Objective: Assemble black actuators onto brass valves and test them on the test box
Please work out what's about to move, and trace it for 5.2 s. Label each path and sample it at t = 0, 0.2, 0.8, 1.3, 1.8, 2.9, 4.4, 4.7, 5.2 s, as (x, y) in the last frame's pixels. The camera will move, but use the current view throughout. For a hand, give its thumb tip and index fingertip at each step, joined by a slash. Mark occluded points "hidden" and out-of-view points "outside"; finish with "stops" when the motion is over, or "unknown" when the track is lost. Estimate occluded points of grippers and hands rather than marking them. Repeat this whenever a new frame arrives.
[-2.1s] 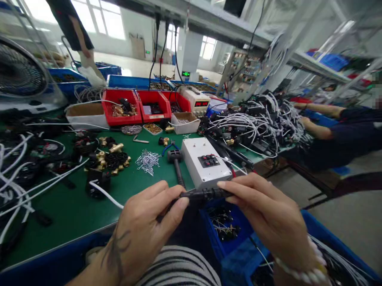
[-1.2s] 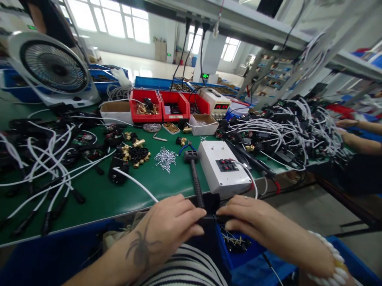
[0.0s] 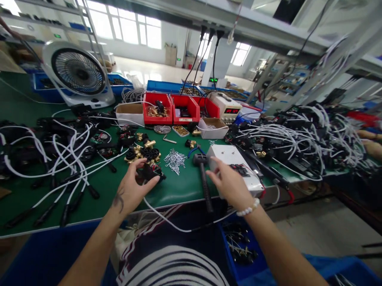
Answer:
black actuator with white cable: (148, 173) (164, 175) (186, 193) (187, 203) (172, 189) (172, 187) (195, 174) (192, 175) (204, 185)
brass valve with black mount: hidden hidden hidden hidden hidden (221, 197) (198, 198) (198, 198) (211, 214)
black mallet: (202, 172) (201, 168) (202, 160) stops
left hand: (158, 177)/(146, 161) (168, 187)/(160, 162) (181, 212)/(175, 173) (181, 202)/(184, 198) (153, 162)/(148, 153) (174, 192)/(170, 177) (201, 211)/(184, 163) (198, 204)/(184, 167) (211, 219)/(197, 178)
right hand: (212, 171)/(213, 158) (203, 186)/(203, 169) (197, 173)/(198, 163) (185, 220)/(189, 182) (178, 188)/(180, 178) (221, 208)/(220, 185) (206, 195)/(197, 189) (210, 192)/(202, 178) (234, 177)/(212, 171)

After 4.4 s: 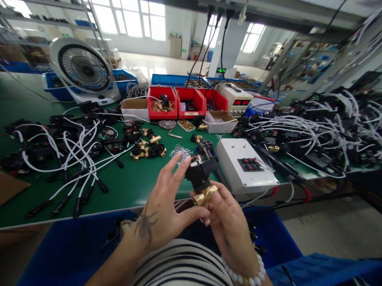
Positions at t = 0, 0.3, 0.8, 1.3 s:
black actuator with white cable: (201, 168) (198, 169) (211, 180) (167, 175)
brass valve with black mount: (205, 193) (204, 193) (219, 210) (173, 185)
left hand: (207, 207)/(189, 157) (204, 199)/(189, 161) (218, 215)/(203, 173) (173, 188)/(162, 173)
right hand: (213, 191)/(203, 184) (217, 188)/(208, 172) (244, 171)/(220, 166) (181, 163)/(187, 159)

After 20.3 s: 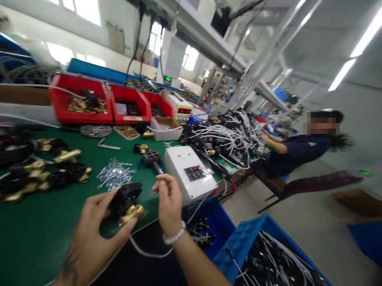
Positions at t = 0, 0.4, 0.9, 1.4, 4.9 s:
black mallet: (155, 164) (155, 164) (155, 164) (155, 164) (168, 186)
small metal retaining clip: hidden (134, 196) (126, 198) hidden hidden
right hand: (160, 182)/(156, 179) (140, 194)/(138, 194) (131, 196)/(127, 201) (134, 195)/(134, 181) (170, 215)/(162, 207)

